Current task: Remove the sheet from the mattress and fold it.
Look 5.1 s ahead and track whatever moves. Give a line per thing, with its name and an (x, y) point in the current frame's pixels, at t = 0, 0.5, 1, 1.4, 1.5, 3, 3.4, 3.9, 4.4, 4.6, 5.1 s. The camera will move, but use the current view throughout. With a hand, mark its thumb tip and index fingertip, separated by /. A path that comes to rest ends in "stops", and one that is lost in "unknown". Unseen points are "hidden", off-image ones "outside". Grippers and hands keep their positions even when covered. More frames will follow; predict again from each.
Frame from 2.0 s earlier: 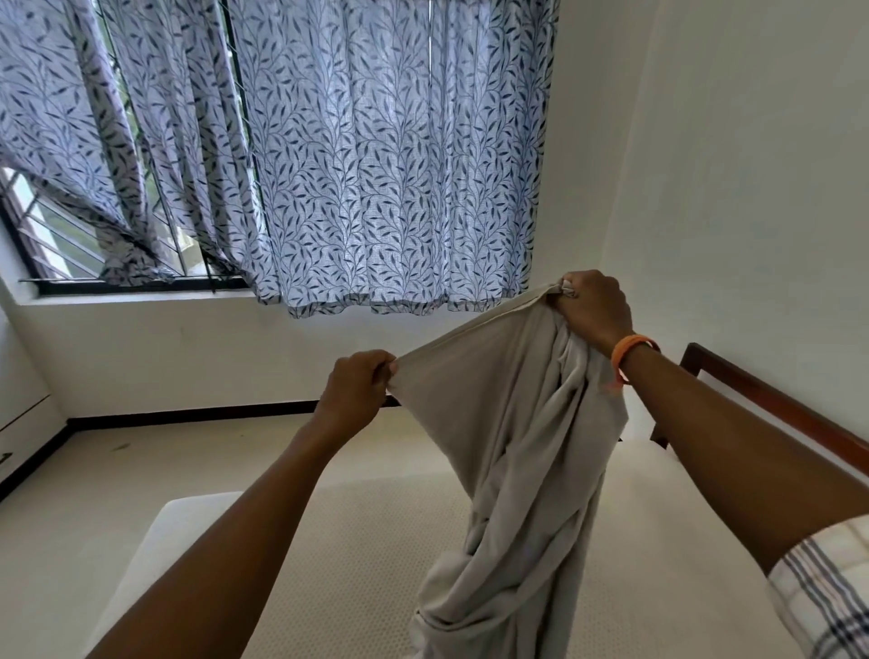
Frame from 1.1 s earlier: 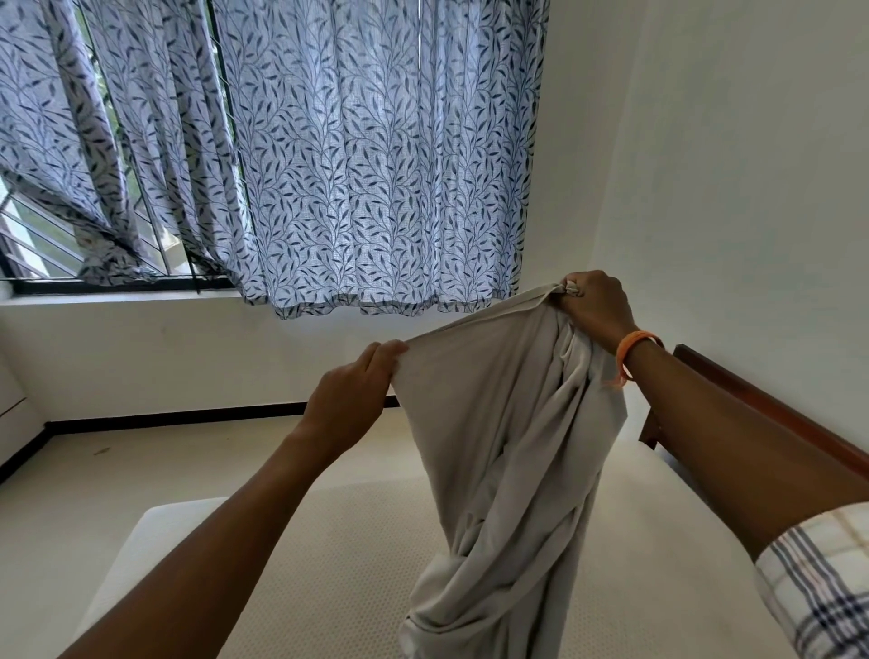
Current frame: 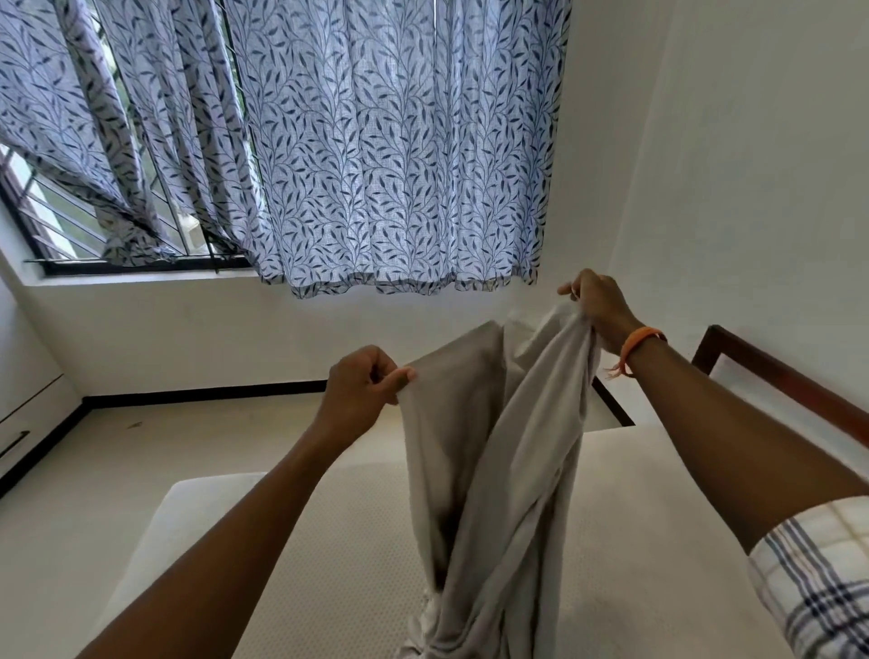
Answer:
light grey bed sheet: (500, 469) (487, 582) (485, 604) (481, 610) (483, 610) (493, 549) (493, 516) (505, 472) (466, 324) (466, 245) (474, 77)
left hand: (411, 371)/(393, 381) (462, 441)/(451, 445) (493, 484)/(480, 469) (485, 483)/(473, 457) (489, 485)/(476, 457) (439, 547)/(439, 537) (387, 556)/(396, 561) (316, 457)/(328, 461) (258, 158)/(250, 135) outside outside
right hand: (577, 281)/(558, 296) (535, 427)/(539, 431) (495, 463)/(493, 461) (491, 475)/(488, 455) (507, 461)/(508, 447) (505, 351)/(496, 341) (570, 262)/(564, 251) (647, 237)/(641, 230) (757, 76)/(743, 83) outside outside

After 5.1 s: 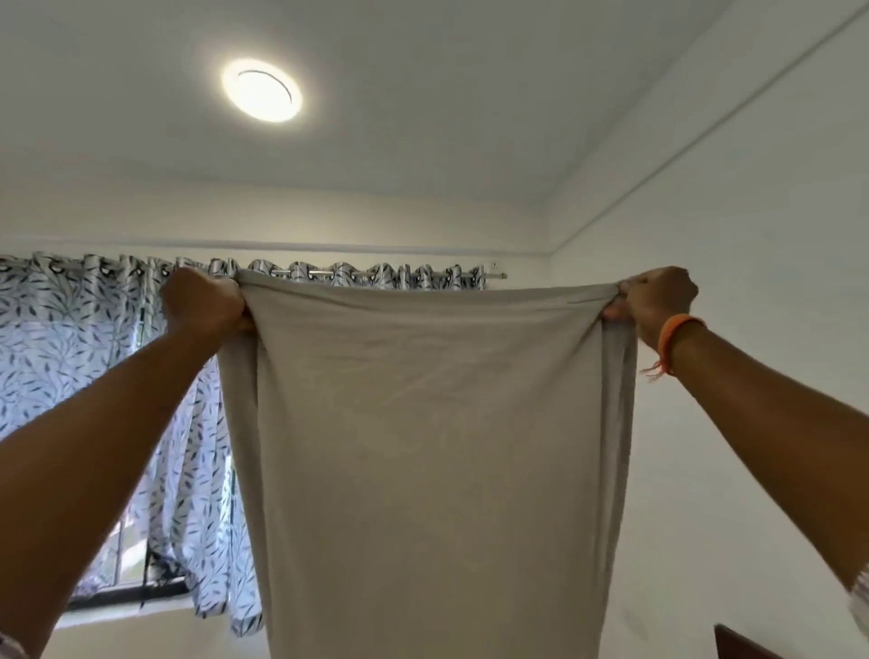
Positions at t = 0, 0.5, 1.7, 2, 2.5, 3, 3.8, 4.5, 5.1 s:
light grey bed sheet: (434, 469) (445, 443) (377, 608) (368, 534) (345, 576) hidden hidden outside outside
left hand: (225, 291)/(216, 300) (223, 274)/(211, 278) (251, 470)/(261, 467) (251, 383)/(260, 379) (154, 328)/(169, 316) outside unknown
right hand: (614, 304)/(618, 296) (622, 272)/(627, 265) (508, 449)/(504, 446) (500, 382)/(499, 364) (548, 332)/(546, 311) outside outside outside outside

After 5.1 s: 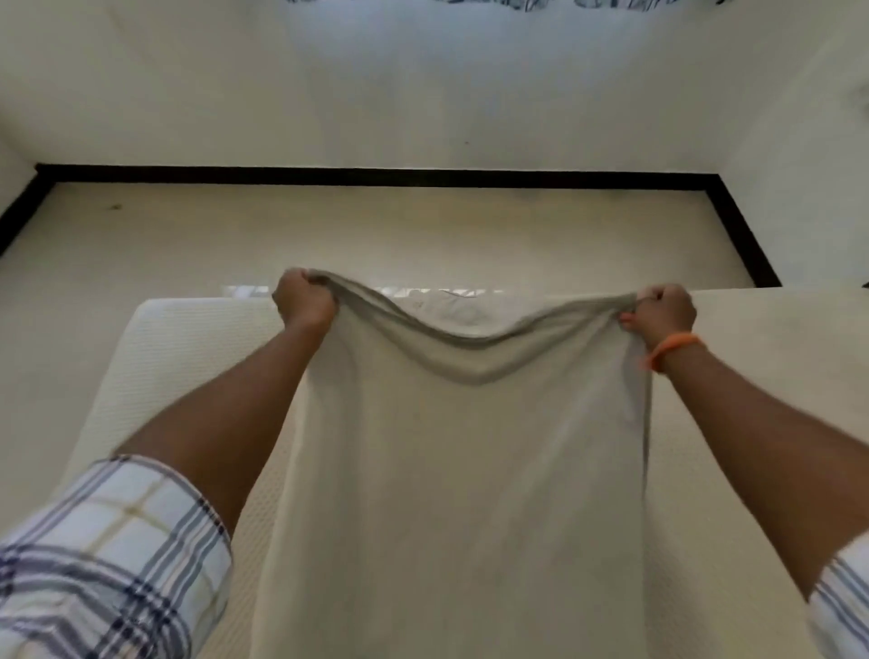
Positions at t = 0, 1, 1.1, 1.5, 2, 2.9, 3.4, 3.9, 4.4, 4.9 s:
light grey bed sheet: (468, 482) (454, 468) (455, 472) (455, 464) (483, 480) hidden (510, 581) (470, 537) (453, 555) (449, 550)
left hand: (319, 291)/(316, 283) outside/(378, 621) outside/(379, 621) (329, 657)/(345, 625) (279, 634)/(308, 626) unknown
right hand: (623, 304)/(631, 307) outside/(542, 640) outside/(545, 641) outside/(568, 649) (709, 641)/(664, 607) unknown

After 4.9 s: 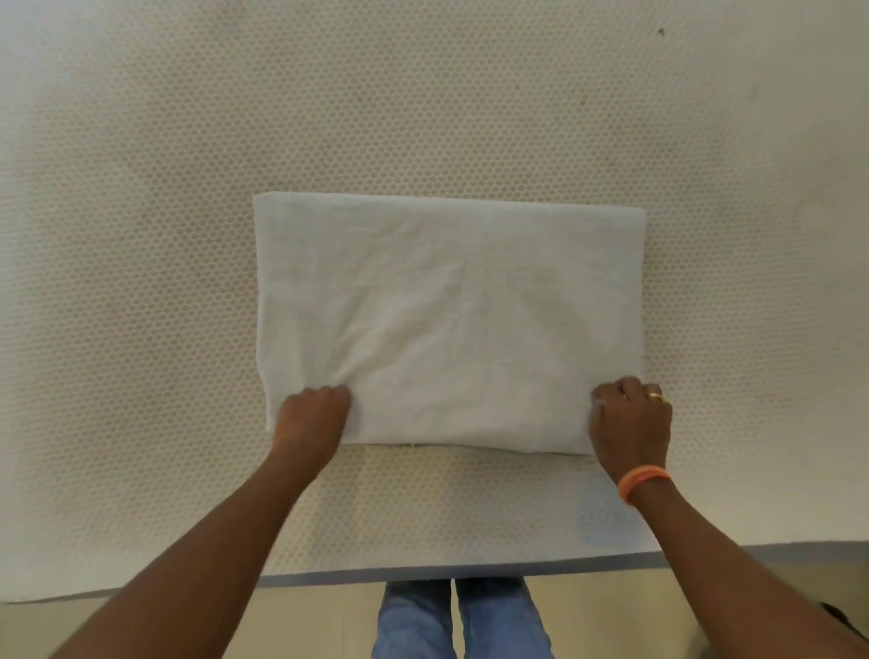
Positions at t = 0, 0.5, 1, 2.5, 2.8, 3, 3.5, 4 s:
light grey bed sheet: (451, 323) (450, 318) (448, 320) (469, 79) (457, 199) (453, 297) stops
left hand: (327, 414)/(333, 406) (477, 367)/(456, 319) (457, 332)/(448, 289) outside (281, 278)/(293, 272) (318, 417)/(341, 386) (338, 307)/(269, 300) (328, 269)/(311, 252)
right hand: (608, 411)/(605, 406) (488, 363)/(521, 324) (483, 321)/(514, 284) (757, 20)/(736, 1) (647, 286)/(637, 284) (597, 418)/(583, 407) (433, 313)/(470, 263) (417, 295)/(453, 252)

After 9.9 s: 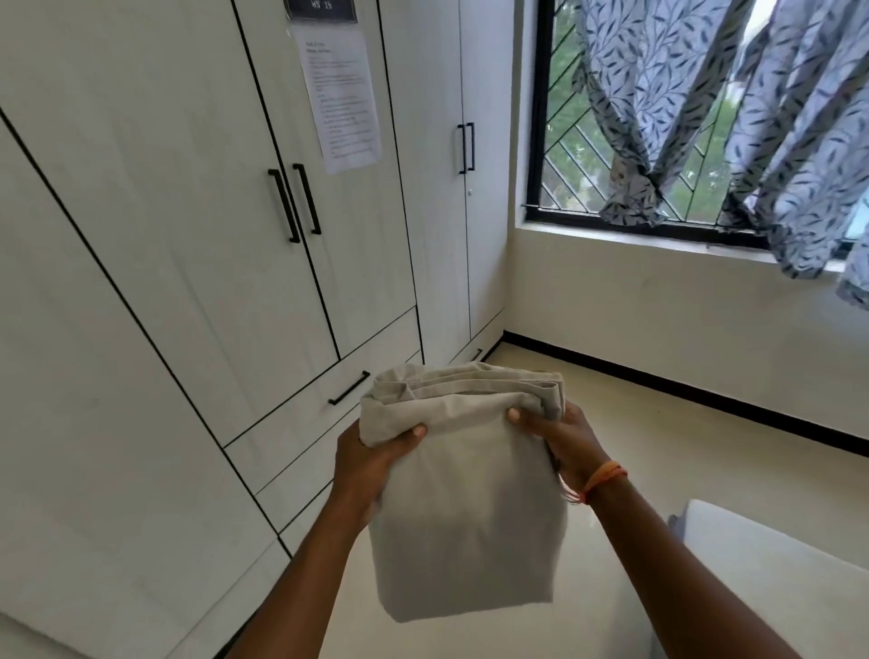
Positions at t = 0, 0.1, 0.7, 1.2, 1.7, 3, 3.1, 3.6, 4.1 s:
light grey bed sheet: (466, 489) (454, 449) (437, 329) (419, 325) (426, 350) (475, 326) (473, 314) (408, 316) (373, 382)
white wardrobe drawer with black handle: (339, 390) (339, 390) (339, 390) (339, 390) (347, 383) (392, 407) (393, 403) (401, 377) (401, 377)
left hand: (429, 432)/(405, 410) (419, 400)/(402, 383) (421, 302)/(415, 300) (415, 311)/(408, 308) (364, 389)/(351, 380) (421, 408)/(416, 401) (430, 399)/(423, 403) (362, 341)/(372, 362) (329, 388)/(316, 407)
right hand: (512, 415)/(514, 395) (489, 395)/(493, 376) (457, 307)/(485, 274) (420, 319)/(418, 311) (424, 342)/(429, 338) (453, 312)/(457, 308) (446, 305)/(454, 297) (403, 272)/(409, 279) (395, 342)/(399, 341)

